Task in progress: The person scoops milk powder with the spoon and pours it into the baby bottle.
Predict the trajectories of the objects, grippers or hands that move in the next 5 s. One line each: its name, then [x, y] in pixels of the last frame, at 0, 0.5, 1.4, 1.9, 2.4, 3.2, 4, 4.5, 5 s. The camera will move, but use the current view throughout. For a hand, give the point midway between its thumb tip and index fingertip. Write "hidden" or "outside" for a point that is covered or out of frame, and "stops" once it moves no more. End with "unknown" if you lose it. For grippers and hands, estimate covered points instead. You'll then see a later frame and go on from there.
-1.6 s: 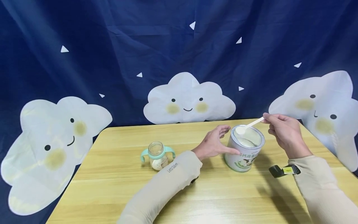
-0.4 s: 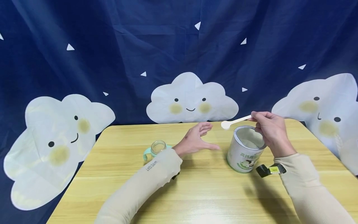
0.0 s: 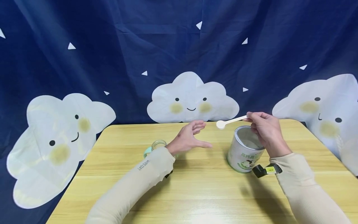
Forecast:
white plastic measuring spoon: [230, 121] [224, 121] [208, 124] [197, 126] [187, 131] [171, 137] [169, 140] [170, 140] [180, 134]
left hand: [208, 133] [199, 132] [180, 132] [169, 137] [164, 145] [162, 149] [163, 149] [163, 149] [165, 142]
right hand: [248, 115] [241, 115] [224, 119] [212, 122] [201, 126] [183, 131] [179, 136] [181, 136] [195, 127]

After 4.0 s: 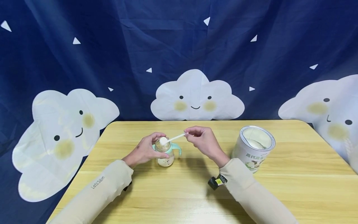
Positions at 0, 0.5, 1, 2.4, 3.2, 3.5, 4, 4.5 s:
white plastic measuring spoon: [173, 138] [174, 139] [185, 132] [224, 124] [244, 127] [253, 126] [266, 129] [269, 132]
left hand: [166, 147] [167, 148] [169, 140] [191, 132] [208, 135] [214, 136] [220, 138] [228, 140]
right hand: [184, 135] [186, 135] [200, 126] [242, 118] [263, 120] [273, 120] [287, 123] [287, 125]

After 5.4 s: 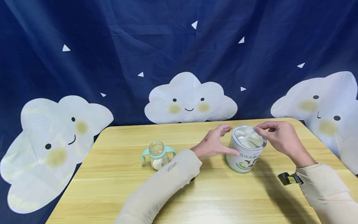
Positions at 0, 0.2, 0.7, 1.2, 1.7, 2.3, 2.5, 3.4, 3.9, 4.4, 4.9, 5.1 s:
white plastic measuring spoon: [248, 135] [248, 137] [243, 139] [252, 135] [255, 137] [257, 131] [256, 130] [245, 126] [236, 128] [228, 126] [220, 126] [217, 125]
left hand: [235, 140] [240, 140] [242, 140] [242, 141] [242, 141] [238, 141] [235, 140] [221, 137] [212, 137] [206, 137] [200, 136] [196, 135]
right hand: [256, 130] [253, 131] [245, 137] [264, 127] [269, 130] [272, 124] [272, 121] [260, 118] [251, 119] [243, 118] [234, 118] [231, 117]

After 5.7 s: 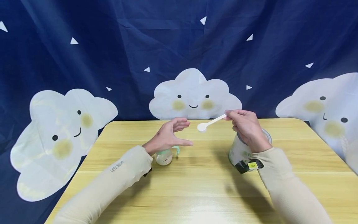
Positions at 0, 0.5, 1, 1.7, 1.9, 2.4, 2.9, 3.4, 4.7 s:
white plastic measuring spoon: [211, 123] [203, 123] [195, 124] [183, 125] [180, 126] [173, 129] [167, 134] [167, 138] [171, 134]
left hand: [190, 132] [182, 133] [175, 134] [166, 139] [163, 141] stops
right hand: [225, 114] [216, 115] [207, 116] [195, 116] [191, 117] [183, 120] [177, 124] [174, 129] [183, 125]

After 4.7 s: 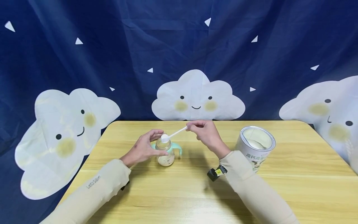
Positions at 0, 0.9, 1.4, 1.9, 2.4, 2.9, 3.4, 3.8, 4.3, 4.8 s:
white plastic measuring spoon: [174, 134] [198, 125] [207, 123] [217, 123] [229, 124] [244, 125] [257, 127] [265, 131] [260, 136] [257, 139]
left hand: [165, 143] [177, 135] [183, 133] [191, 131] [202, 132] [212, 134] [221, 136] [229, 138] [239, 140] [245, 139]
right hand: [186, 126] [212, 121] [223, 119] [234, 119] [246, 120] [263, 121] [276, 123] [285, 127] [276, 132] [262, 134]

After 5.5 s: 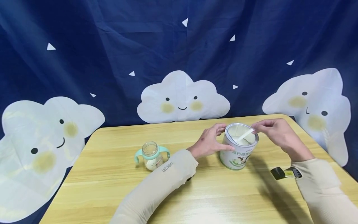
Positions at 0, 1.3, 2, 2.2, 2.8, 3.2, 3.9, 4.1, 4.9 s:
white plastic measuring spoon: [243, 136] [246, 125] [236, 124] [233, 124] [221, 123] [213, 122] [195, 124] [190, 125] [171, 129]
left hand: [231, 137] [218, 136] [206, 135] [203, 135] [194, 135] [187, 135] [173, 136] [168, 137] [155, 146]
right hand: [251, 128] [262, 118] [251, 117] [248, 116] [236, 115] [227, 115] [208, 115] [203, 117] [183, 122]

